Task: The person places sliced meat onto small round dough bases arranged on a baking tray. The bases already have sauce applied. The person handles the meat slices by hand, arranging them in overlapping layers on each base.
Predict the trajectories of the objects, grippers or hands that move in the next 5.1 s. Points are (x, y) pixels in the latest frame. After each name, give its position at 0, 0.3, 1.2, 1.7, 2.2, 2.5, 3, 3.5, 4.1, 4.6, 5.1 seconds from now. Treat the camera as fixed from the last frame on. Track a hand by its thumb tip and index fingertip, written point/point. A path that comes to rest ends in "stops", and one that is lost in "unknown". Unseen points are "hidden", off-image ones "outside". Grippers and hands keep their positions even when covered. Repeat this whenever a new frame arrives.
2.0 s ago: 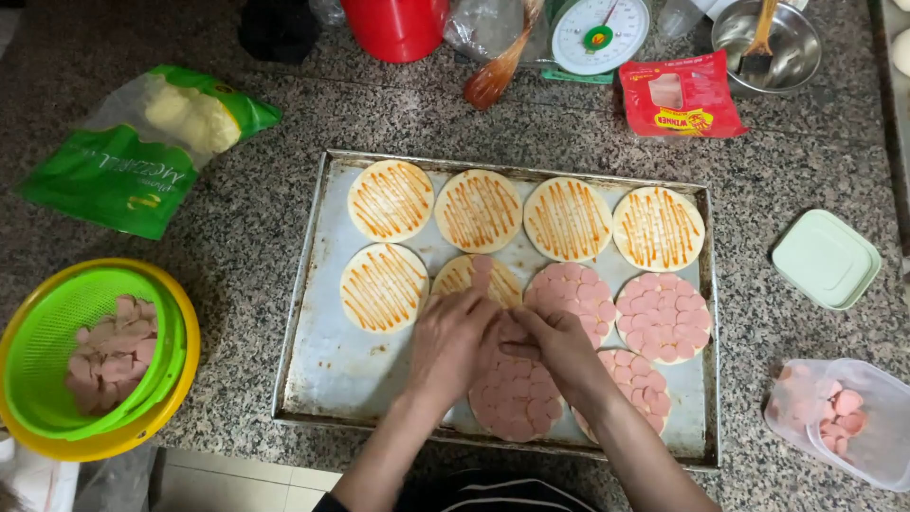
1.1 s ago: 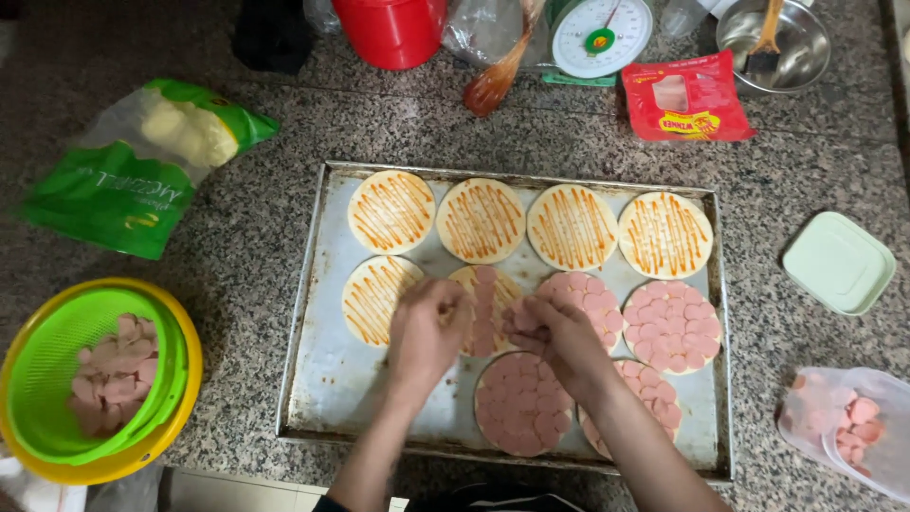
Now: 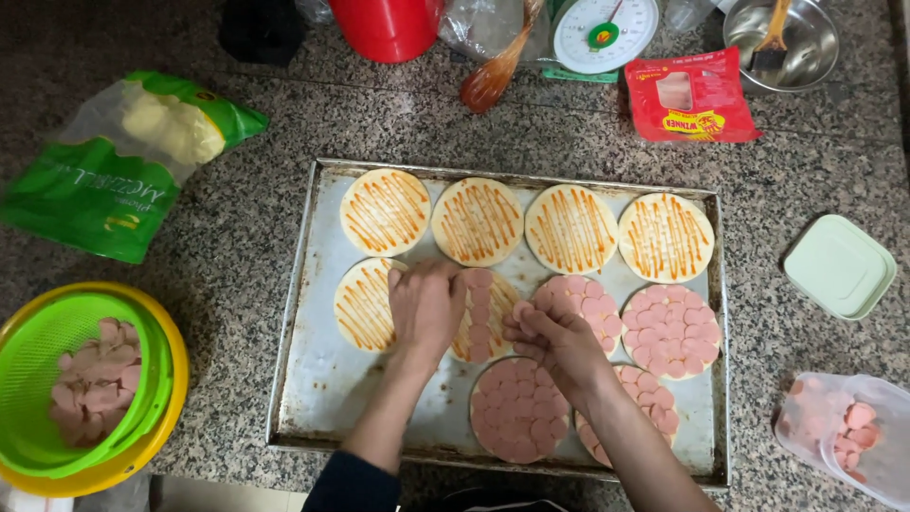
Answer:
handful of pink sausage slices: (522, 316) (518, 318) (513, 322) (512, 319) (510, 321) (503, 331) (503, 332) (501, 330) (492, 340) (493, 341) (501, 342)
left hand: (463, 278)/(457, 282) (463, 274)/(449, 282) (435, 296)/(436, 295) (447, 289)/(444, 291) (451, 287)/(436, 294) (493, 327)/(493, 320) (434, 305)/(435, 306) (439, 306)/(432, 310) (483, 336)/(479, 329) (413, 322)/(407, 338) (438, 327)/(433, 330)
right hand: (523, 309)/(526, 317) (523, 307)/(519, 318) (513, 310)/(506, 310) (513, 311)/(506, 309) (511, 313)/(504, 307) (494, 331)/(489, 316) (497, 327)/(490, 320) (501, 333)/(496, 317) (486, 343)/(482, 324) (491, 345)/(488, 331) (498, 345)/(494, 336)

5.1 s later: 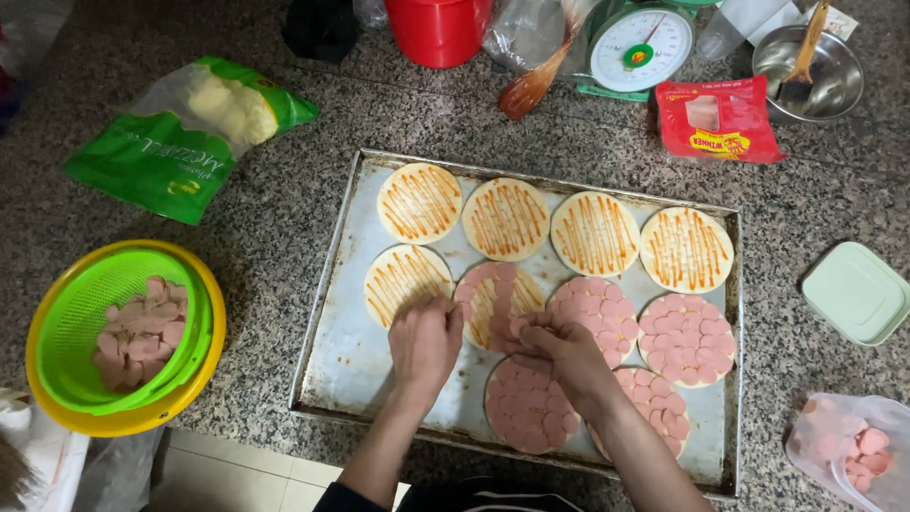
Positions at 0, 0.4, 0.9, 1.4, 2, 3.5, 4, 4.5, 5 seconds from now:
handful of pink sausage slices: (522, 329) (513, 328) (495, 346) (513, 336) (516, 337) (525, 329) hidden hidden hidden
left hand: (461, 312)/(455, 316) (467, 300)/(457, 318) (484, 337)/(479, 334) (471, 327)/(467, 330) (511, 340)/(512, 328) (488, 330)/(477, 334) (494, 310)/(489, 308) (483, 281)/(479, 281) (484, 276)/(475, 279)
right hand: (519, 330)/(515, 323) (515, 328)/(508, 320) (501, 343)/(490, 334) (522, 335)/(514, 321) (528, 333)/(512, 311) (544, 316)/(525, 324) (547, 307)/(516, 319) (558, 296)/(530, 311) (556, 295)/(526, 310)

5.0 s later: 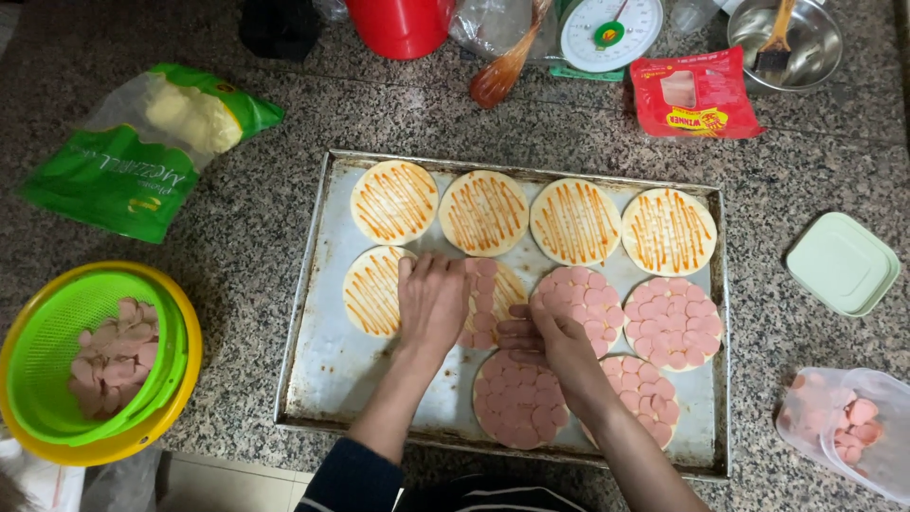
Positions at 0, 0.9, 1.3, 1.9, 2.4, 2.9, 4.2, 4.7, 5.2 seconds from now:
handful of pink sausage slices: hidden hidden hidden hidden (817, 416) outside (534, 340) (544, 337) (541, 335)
left hand: (465, 277)/(456, 281) (638, 367)/(626, 374) (742, 427)/(732, 418) (756, 439)/(735, 433) (760, 440)/(759, 434) (765, 445)/(759, 438) (504, 336)/(500, 324) (483, 311)/(486, 322) (471, 296)/(462, 288)
right hand: (535, 295)/(507, 311) (893, 398)/(884, 398) (833, 450)/(831, 382) (823, 427)/(807, 391) (819, 434)/(799, 397) outside/(894, 407) (539, 330)/(518, 323) (541, 330)/(528, 323) (534, 333)/(524, 333)

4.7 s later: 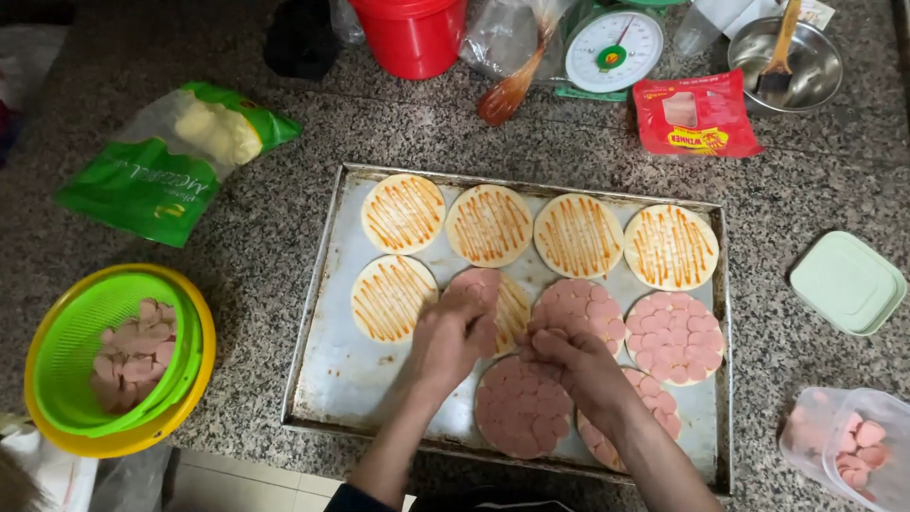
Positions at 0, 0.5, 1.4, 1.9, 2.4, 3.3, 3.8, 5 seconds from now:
handful of pink sausage slices: (542, 343) (539, 341) (527, 350) (523, 355) (526, 344) (512, 350) (507, 345) (512, 351)
left hand: (482, 316)/(486, 327) (472, 302)/(463, 294) (513, 338)/(508, 332) (511, 346)/(512, 335) (479, 340)/(480, 339) (501, 334)/(497, 340) (439, 302)/(436, 315) (498, 339)/(503, 331)
right hand: (538, 336)/(527, 329) (531, 338)/(522, 339) (527, 330)/(513, 330) (520, 330)/(517, 340) (527, 324)/(531, 350) (516, 335)/(498, 334) (516, 343)/(503, 333) (521, 328)/(506, 343)

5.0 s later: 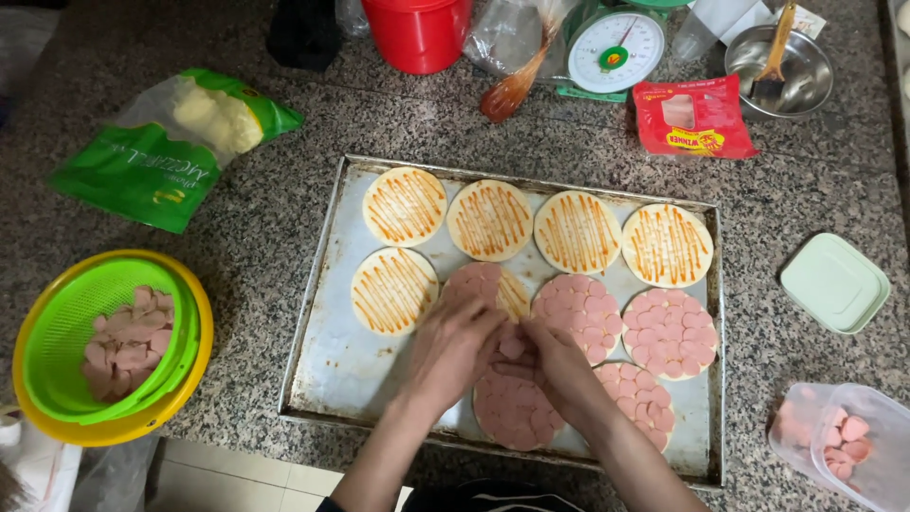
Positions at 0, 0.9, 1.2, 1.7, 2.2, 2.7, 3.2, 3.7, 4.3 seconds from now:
handful of pink sausage slices: (513, 343) (523, 343) (526, 336) (518, 335) (512, 338) (520, 345) (550, 316) (544, 318) (542, 324)
left hand: (502, 329)/(506, 322) (480, 337)/(486, 323) (456, 309)/(458, 312) (453, 305)/(450, 304) (444, 329)/(453, 317) (484, 339)/(504, 331) (508, 276)/(507, 273) (502, 272)/(495, 277) (543, 313)/(541, 309)
right hand: (522, 320)/(508, 334) (520, 322)/(510, 335) (523, 325)/(513, 332) (516, 331)/(511, 333) (517, 331)/(504, 333) (525, 338)/(502, 332) (555, 313)/(543, 307) (549, 315)/(542, 314) (549, 315)/(537, 315)

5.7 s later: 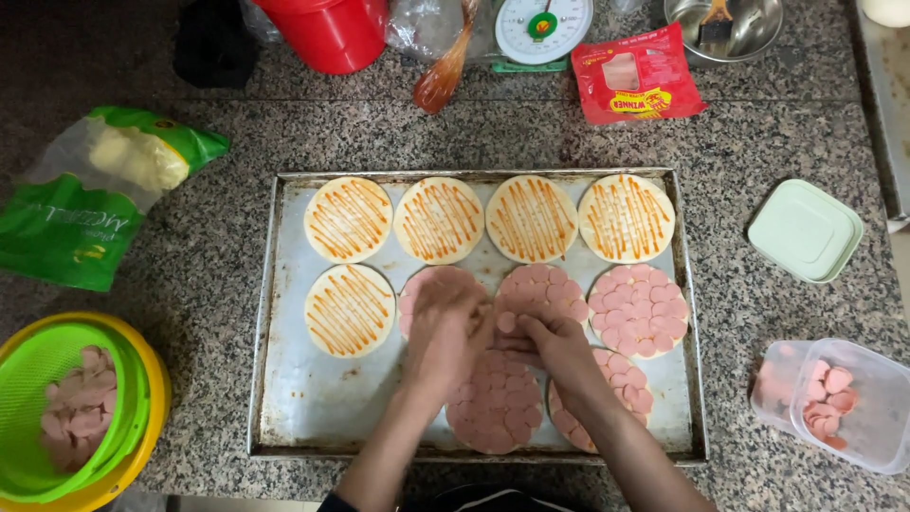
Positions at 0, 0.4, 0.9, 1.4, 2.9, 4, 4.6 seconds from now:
handful of pink sausage slices: hidden hidden hidden hidden (796, 383) (901, 399) (688, 385)
left hand: (492, 312)/(486, 308) (466, 305)/(460, 307) (486, 305)/(473, 307) (472, 312)/(465, 306) (823, 433)/(811, 427) (866, 450)/(858, 417) (711, 404)/(707, 386)
right hand: (518, 316)/(504, 318) (529, 315)/(519, 314) (534, 316)/(517, 315) (547, 318)/(532, 317) (779, 401)/(809, 374) outside/(871, 386) (703, 387)/(670, 382)

